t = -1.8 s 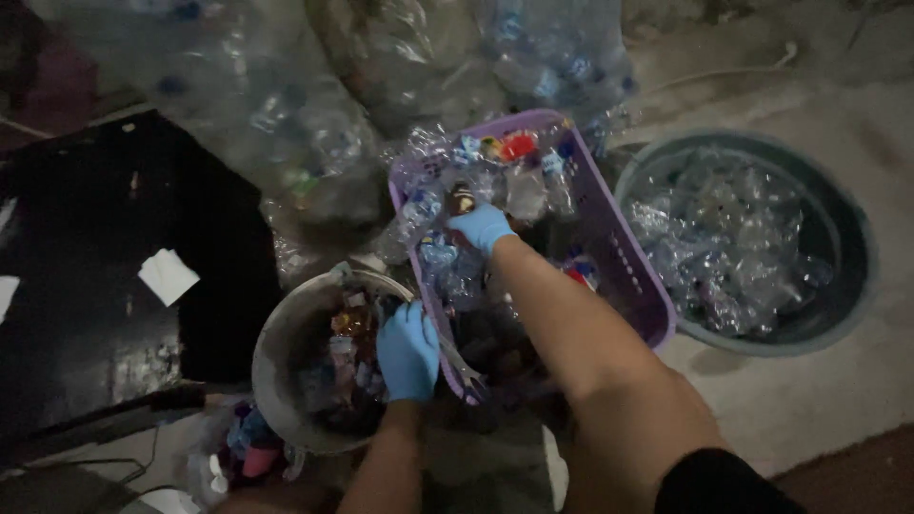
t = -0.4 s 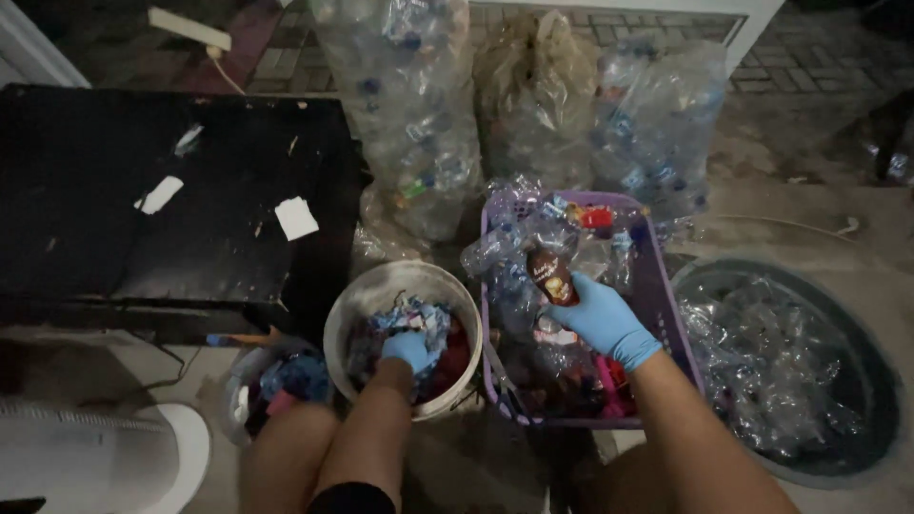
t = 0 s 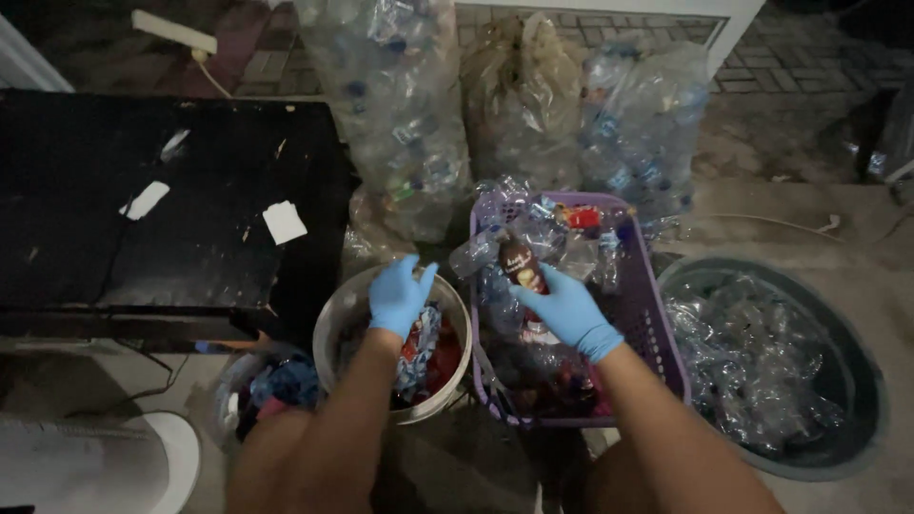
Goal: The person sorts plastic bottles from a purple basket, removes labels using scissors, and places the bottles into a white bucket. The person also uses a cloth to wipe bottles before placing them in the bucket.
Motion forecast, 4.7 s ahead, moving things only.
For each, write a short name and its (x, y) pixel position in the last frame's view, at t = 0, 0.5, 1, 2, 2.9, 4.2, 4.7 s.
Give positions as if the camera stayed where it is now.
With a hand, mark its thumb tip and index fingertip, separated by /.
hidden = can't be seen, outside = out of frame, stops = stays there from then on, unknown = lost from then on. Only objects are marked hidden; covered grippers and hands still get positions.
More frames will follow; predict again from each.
brown and red labeled coffee bottle: (523, 268) (430, 272) (419, 267) (404, 262) (407, 260) (399, 249) (409, 252)
dark-handled scissors: (497, 388) (491, 374) (500, 373) (481, 366) (479, 371) (496, 333) (499, 330)
left hand: (435, 264)/(416, 261) (416, 249)/(430, 249) (393, 245)/(428, 249) (404, 252)/(414, 255) (419, 264)/(415, 233) (389, 251)/(409, 242) (400, 246)/(420, 255)
right hand: (510, 295)/(525, 280) (494, 383)/(496, 338) (508, 393)/(513, 388) (483, 382)/(459, 384) (471, 386)/(463, 401) (485, 373)/(489, 324) (499, 353)/(494, 323)

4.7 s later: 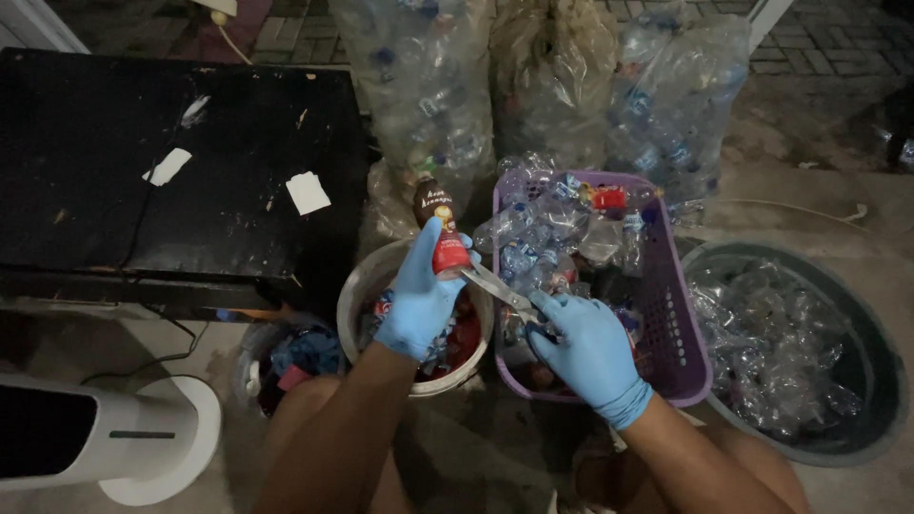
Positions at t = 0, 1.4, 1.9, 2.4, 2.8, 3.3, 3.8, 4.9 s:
dark-handled scissors: (526, 310) (521, 315) (520, 317) (512, 325) (512, 349) (518, 349) (520, 354) (520, 365)
left hand: (433, 222)/(453, 232) (443, 229)/(440, 228) (455, 233)/(425, 207) (449, 230)/(441, 213) (446, 238)/(451, 222) (450, 243)/(453, 221) (460, 257)/(453, 208) (463, 275)/(453, 210)
right hand: (534, 332)/(530, 302) (532, 339)/(529, 308) (536, 341)/(528, 308) (513, 358)/(512, 326) (516, 364)/(498, 367) (523, 365)/(499, 373) (527, 366)/(498, 375) (531, 382)/(501, 388)

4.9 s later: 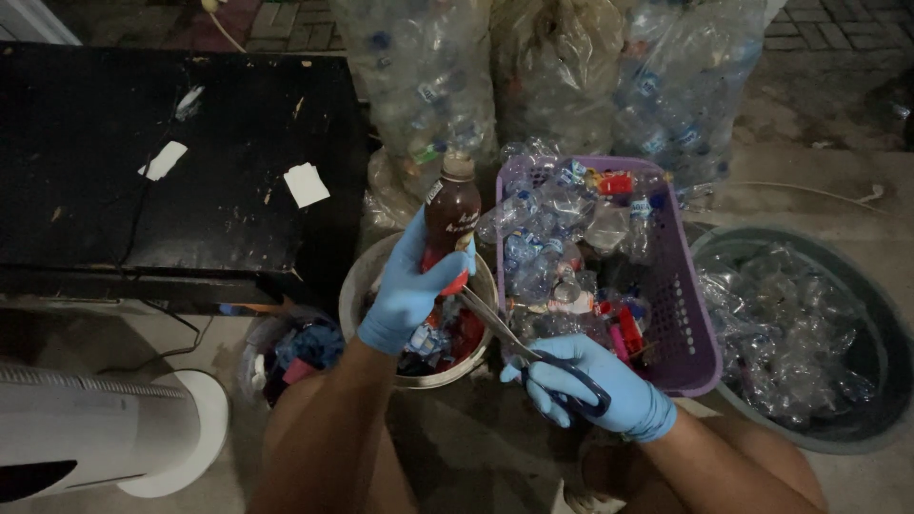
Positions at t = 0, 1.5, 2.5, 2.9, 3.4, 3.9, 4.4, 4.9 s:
brown and red labeled coffee bottle: (451, 224) (445, 215) (459, 225) (455, 218) (442, 211) (431, 201) (436, 201) (445, 203)
dark-handled scissors: (526, 354) (528, 353) (531, 354) (529, 354) (532, 348) (539, 326) (532, 338) (523, 344)
left hand: (466, 263)/(455, 196) (461, 248)/(462, 202) (469, 266)/(465, 196) (469, 256)/(461, 189) (454, 239)/(457, 205) (438, 219)/(431, 198) (444, 220)/(433, 197) (456, 223)/(447, 196)
right hand: (536, 371)/(507, 378) (530, 365)/(507, 380) (538, 367)/(513, 384) (531, 369)/(515, 386) (531, 371)/(513, 367) (547, 344)/(547, 332) (546, 356)/(552, 352) (535, 365)/(548, 362)

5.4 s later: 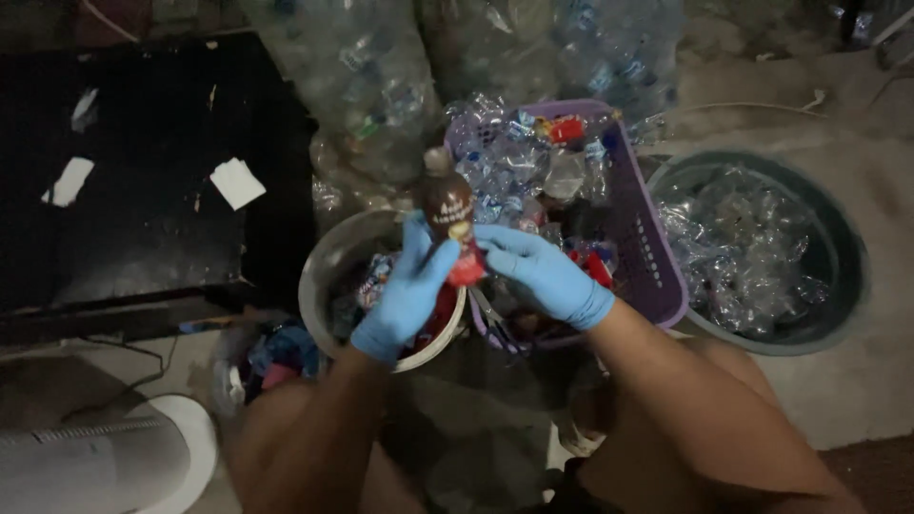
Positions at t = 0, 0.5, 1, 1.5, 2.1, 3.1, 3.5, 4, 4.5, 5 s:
brown and red labeled coffee bottle: (453, 218) (502, 206) (507, 213) (509, 212) (507, 213) (518, 208) (512, 216) (508, 205) (487, 220) (505, 206)
left hand: (462, 243)/(452, 203) (505, 288)/(494, 258) (497, 282)/(493, 266) (494, 278)/(494, 265) (482, 272)/(485, 268) (504, 269)/(485, 261) (476, 257)/(464, 254) (502, 275)/(484, 269) (492, 271)/(485, 273) (513, 289)/(476, 247)
right hand: (471, 258)/(456, 232) (499, 235)/(491, 231) (497, 243)/(507, 254) (493, 241)/(500, 251) (497, 239)/(500, 248) (501, 239)/(496, 232) (503, 247)/(496, 234) (525, 243)/(515, 238) (500, 251)/(500, 226) (518, 236)/(510, 210)

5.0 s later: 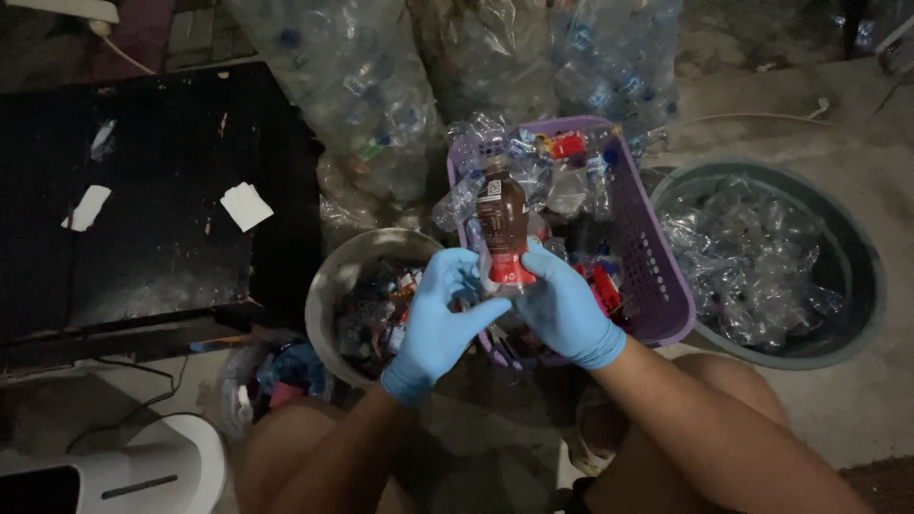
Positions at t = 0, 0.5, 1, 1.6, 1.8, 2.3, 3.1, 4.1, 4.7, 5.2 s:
brown and red labeled coffee bottle: (503, 223) (487, 234) (477, 236) (493, 237) (502, 232) (501, 226) (502, 221) (485, 236) (477, 247) (494, 238)
left hand: (512, 303)/(476, 263) (499, 287)/(486, 290) (487, 283)/(470, 289) (500, 295)/(484, 291) (482, 278)/(474, 279) (498, 286)/(476, 279) (491, 309)/(463, 274) (451, 278)/(453, 281) (485, 283)/(481, 289) (493, 290)/(469, 276)
right hand: (516, 251)/(509, 226) (492, 273)/(504, 224) (498, 265)/(490, 233) (490, 274)/(493, 248) (504, 255)/(500, 249) (511, 256)/(505, 241) (521, 247)/(509, 230) (501, 269)/(488, 238) (492, 272)/(487, 261) (499, 305)/(498, 256)

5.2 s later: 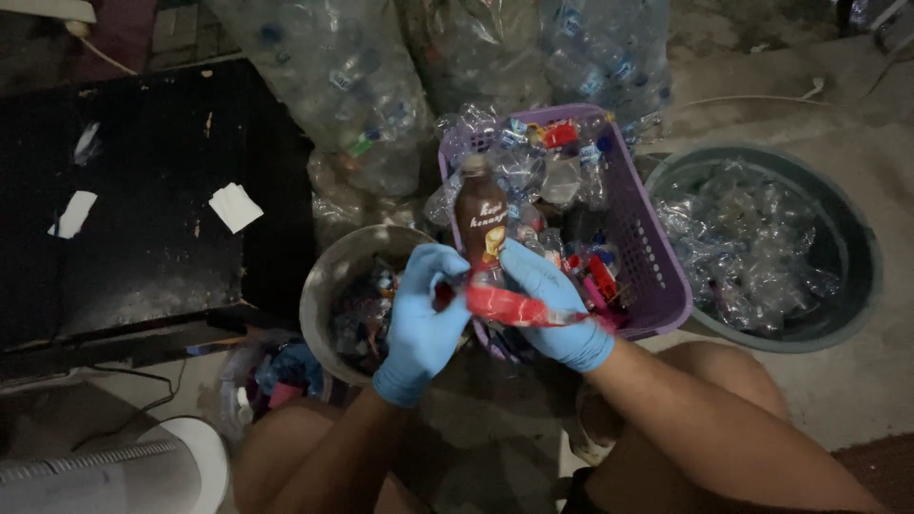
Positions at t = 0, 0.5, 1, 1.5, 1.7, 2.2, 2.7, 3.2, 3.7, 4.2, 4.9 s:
brown and red labeled coffee bottle: (484, 228) (474, 239) (474, 231) (483, 237) (470, 239) (472, 236) (467, 237) (464, 235) (473, 240) (479, 232) (452, 241)
left hand: (485, 281)/(460, 269) (470, 278)/(465, 274) (494, 307)/(455, 259) (468, 272)/(461, 265) (445, 270)/(438, 263) (464, 265)/(457, 273) (456, 271)/(449, 264) (469, 267)/(460, 273) (485, 276)/(469, 272) (435, 267)/(434, 255) (454, 272)/(448, 271)
right hand: (491, 298)/(489, 248) (490, 268)/(487, 243) (490, 259)/(479, 236) (477, 287)/(485, 233) (487, 275)/(475, 234) (490, 264)/(487, 226) (484, 271)/(478, 227) (481, 274)/(484, 230) (478, 271)/(475, 255) (483, 269)/(471, 253) (476, 283)/(471, 243)

